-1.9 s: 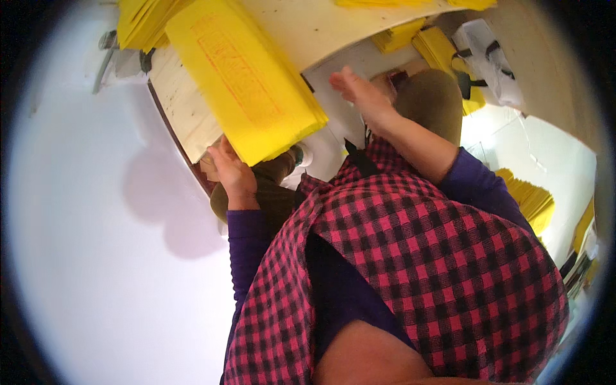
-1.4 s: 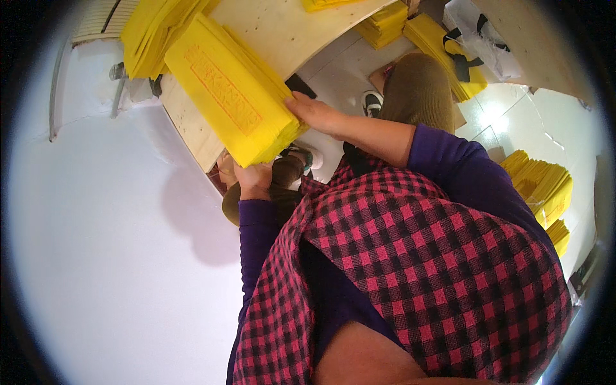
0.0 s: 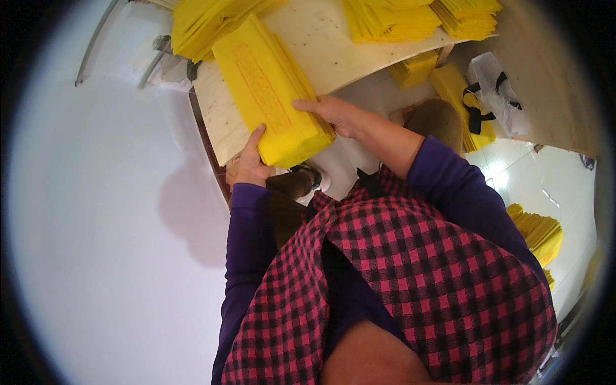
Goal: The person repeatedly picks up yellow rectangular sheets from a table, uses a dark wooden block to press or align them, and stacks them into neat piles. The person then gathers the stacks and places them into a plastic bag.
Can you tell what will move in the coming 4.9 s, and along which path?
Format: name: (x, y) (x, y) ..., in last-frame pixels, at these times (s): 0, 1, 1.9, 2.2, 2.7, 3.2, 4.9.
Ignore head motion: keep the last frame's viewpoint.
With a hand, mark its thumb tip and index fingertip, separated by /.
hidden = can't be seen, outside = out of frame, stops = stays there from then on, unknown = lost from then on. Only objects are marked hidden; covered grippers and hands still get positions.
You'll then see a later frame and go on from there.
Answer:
stack of yellow sheets with red print: (269, 91) (287, 120) (178, 157) (169, 194) (179, 238) stops
right hand: (294, 103)/(289, 108) (309, 126)/(313, 127) (238, 192)/(215, 129) (238, 220)/(190, 171) (178, 237)/(168, 196) (145, 232)/(141, 202) (168, 228)/(166, 225)

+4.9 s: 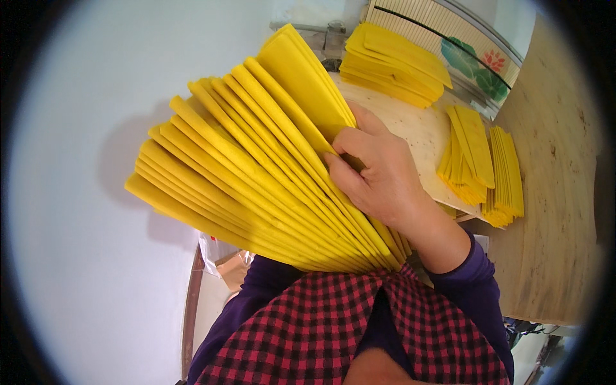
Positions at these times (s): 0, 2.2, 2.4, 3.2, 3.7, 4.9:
stack of yellow sheets with red print: (265, 168) (289, 180) (291, 185) (369, 150) (397, 147) (397, 150)
right hand: (338, 155)/(341, 152) (339, 224)/(374, 140) (345, 220)/(380, 140) (415, 125)/(387, 124) (428, 145)/(402, 139) (426, 142)/(404, 142)

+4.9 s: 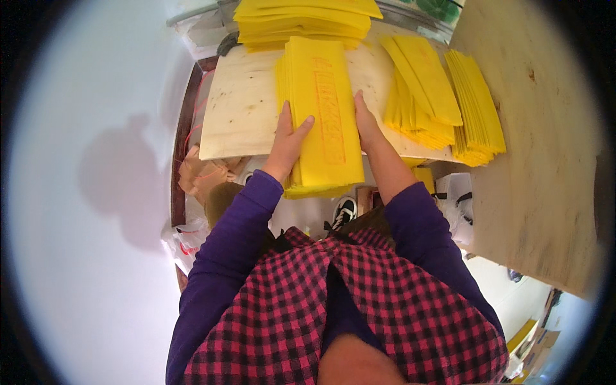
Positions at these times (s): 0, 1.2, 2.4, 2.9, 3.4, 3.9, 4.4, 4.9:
stack of yellow sheets with red print: (321, 114) (321, 115) (318, 139) (319, 136) (307, 139) (309, 141) (311, 139) (305, 141)
bundle of clear plastic strips: hidden (201, 244) (201, 244) (201, 244) (201, 244) (201, 244) (201, 244) (222, 232)
left hand: (310, 119)/(292, 104) (307, 111)/(294, 104) (261, 138)/(273, 137) (288, 162)/(305, 163) (279, 173)/(295, 177) (178, 214)/(186, 200) (217, 235)/(217, 232) (240, 228)/(236, 229)
right hand: (358, 92)/(333, 98) (362, 85)/(350, 96) (386, 108)/(364, 121) (357, 149)/(343, 150) (352, 166)/(338, 166) (354, 164)/(337, 164) (366, 175)/(353, 178) (377, 204)/(361, 217)

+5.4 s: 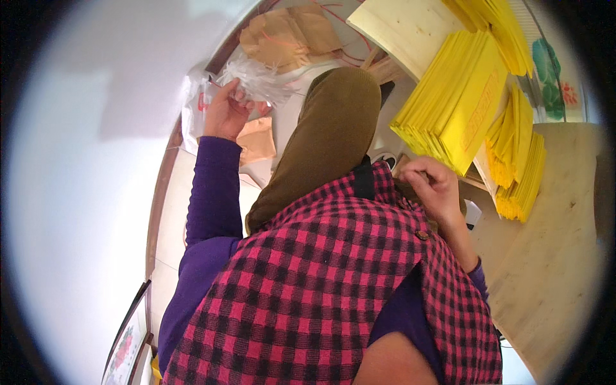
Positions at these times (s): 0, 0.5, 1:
bundle of clear plastic strips: (250, 80) (299, 158) (329, 186)
left hand: (235, 80)/(235, 84) (229, 93)/(230, 104) (248, 104)/(259, 98)
right hand: (405, 173)/(404, 170) (303, 127)/(303, 115) (314, 143)/(312, 135)

